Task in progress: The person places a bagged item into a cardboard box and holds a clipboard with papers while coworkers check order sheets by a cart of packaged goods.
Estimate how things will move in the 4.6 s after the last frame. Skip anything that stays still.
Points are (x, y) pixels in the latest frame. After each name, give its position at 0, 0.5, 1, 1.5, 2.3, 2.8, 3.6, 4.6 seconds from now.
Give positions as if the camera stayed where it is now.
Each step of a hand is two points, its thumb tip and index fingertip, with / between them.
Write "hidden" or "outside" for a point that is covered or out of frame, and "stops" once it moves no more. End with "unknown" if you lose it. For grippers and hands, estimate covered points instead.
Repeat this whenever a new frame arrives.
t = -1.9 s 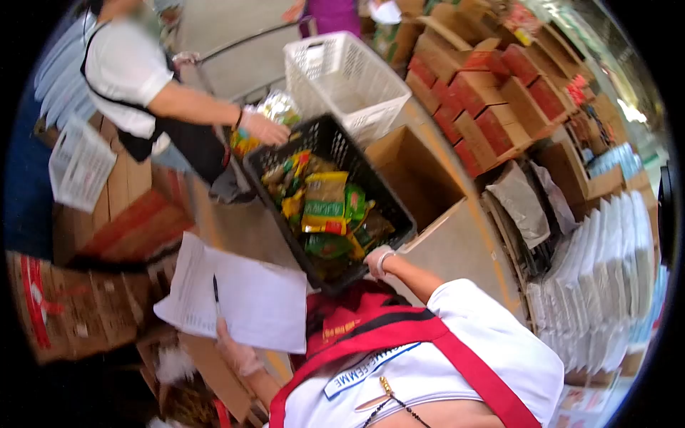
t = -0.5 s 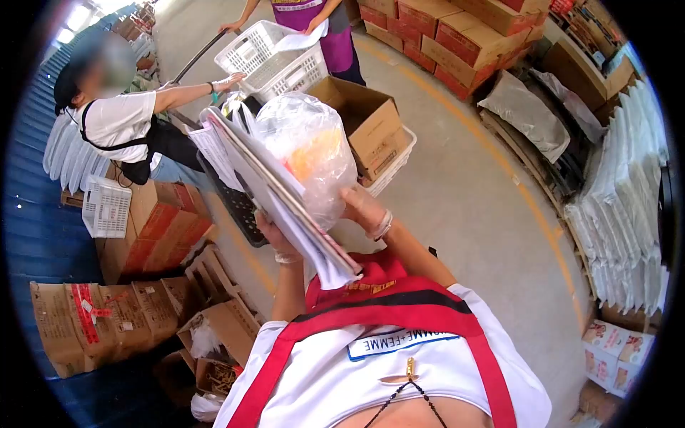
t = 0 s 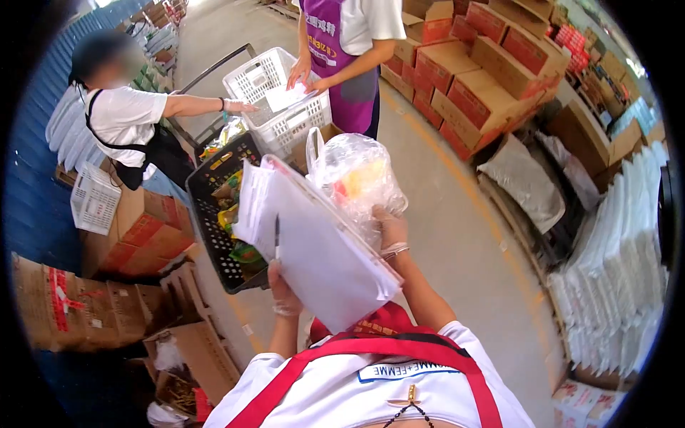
clipboard with papers and pen: (316, 244) (273, 213) (310, 262) (311, 280) (274, 271) (271, 254) (277, 268) (277, 264)
knotted clear plastic bag of goods: (356, 184) (366, 170) (361, 146) (376, 138) (338, 171) stops
left hand: (273, 263)/(291, 249) (246, 240)/(253, 228) (308, 295)/(298, 285) (315, 313)/(310, 310) (267, 303)/(265, 294) (263, 287)/(262, 276) (270, 300)/(268, 292) (269, 296)/(268, 286)
right hand: (373, 209)/(377, 203) (384, 161)/(384, 165) (386, 129)/(377, 134) (400, 126)/(391, 131) (405, 159)/(404, 167) (441, 197)/(440, 203) (428, 187)/(435, 197) (433, 192)/(437, 204)

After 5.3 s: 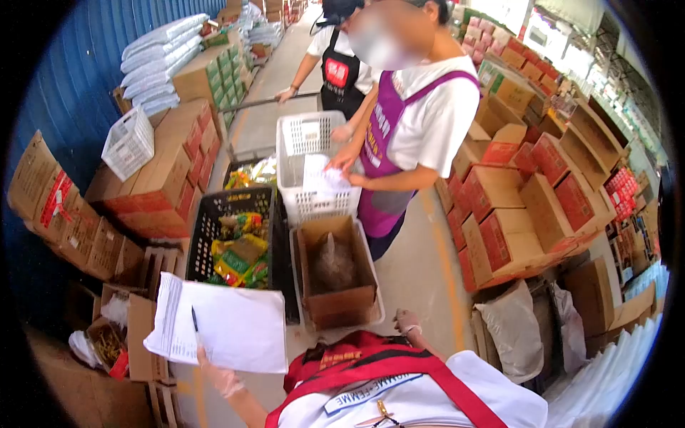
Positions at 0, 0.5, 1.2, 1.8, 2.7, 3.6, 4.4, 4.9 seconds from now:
clipboard with papers and pen: (219, 325) (215, 332) (211, 338) (210, 329) (212, 335) stops
left hand: (203, 345)/(211, 332) (199, 355)/(203, 342) (194, 362)/(199, 354) (195, 353)/(203, 343) stops
right hand: (395, 314)/(393, 319) (350, 238)/(349, 227) (313, 198)/(315, 177) (355, 297)/(356, 287) (357, 319)/(359, 314) (355, 324)/(359, 318) stops

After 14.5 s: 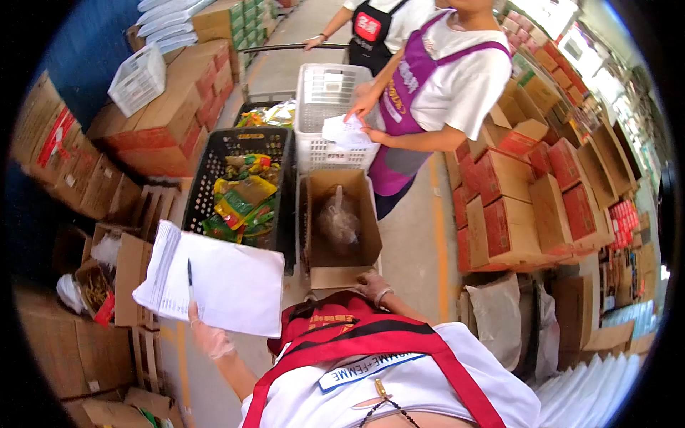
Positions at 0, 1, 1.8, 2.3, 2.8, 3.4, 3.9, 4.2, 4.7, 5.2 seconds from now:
clipboard with papers and pen: (213, 281) (211, 282) (208, 281) (201, 297) (187, 339) (102, 295) (101, 254) (98, 211) (114, 143) (128, 119)
left hand: (202, 304)/(199, 294) (193, 301)/(196, 290) (186, 298)/(196, 287) (179, 319)/(186, 307) (160, 354)/(169, 341) (87, 315)/(97, 306) (83, 268)/(92, 262) (80, 223)/(90, 219) (97, 147)/(106, 147) (109, 119)/(119, 120)
right hand: (355, 286)/(359, 278) (357, 287)/(360, 278) (357, 289)/(361, 280) (359, 295)/(365, 280) (355, 353)/(358, 350) (230, 289)/(236, 297) (222, 265)/(221, 274) (205, 255)/(214, 263) (213, 260)/(219, 271) (197, 259)/(203, 266)

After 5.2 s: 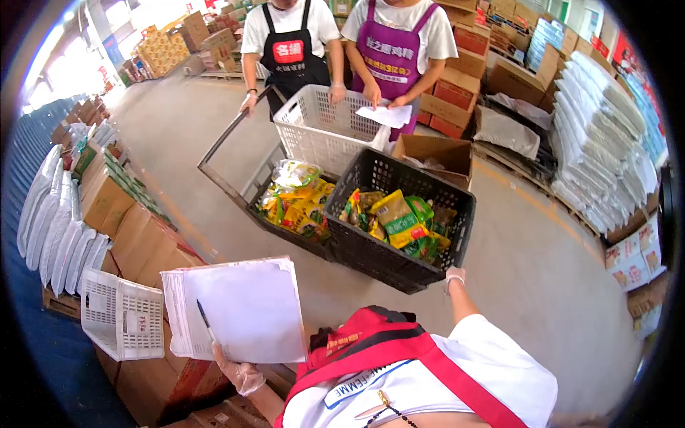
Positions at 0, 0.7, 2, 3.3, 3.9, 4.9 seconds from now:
clipboard with papers and pen: (236, 311) (250, 298) (243, 312) (244, 319) stops
left hand: (215, 347)/(220, 334) (228, 332)/(231, 320) (216, 342)/(224, 329) (220, 348)/(225, 336) (222, 347)/(227, 336) (226, 346)/(233, 335)
right hand: (452, 269)/(452, 271) (452, 268)/(450, 272) (447, 284)/(450, 281) (450, 280)/(452, 284) (442, 274)/(448, 276) (451, 278)/(453, 272)

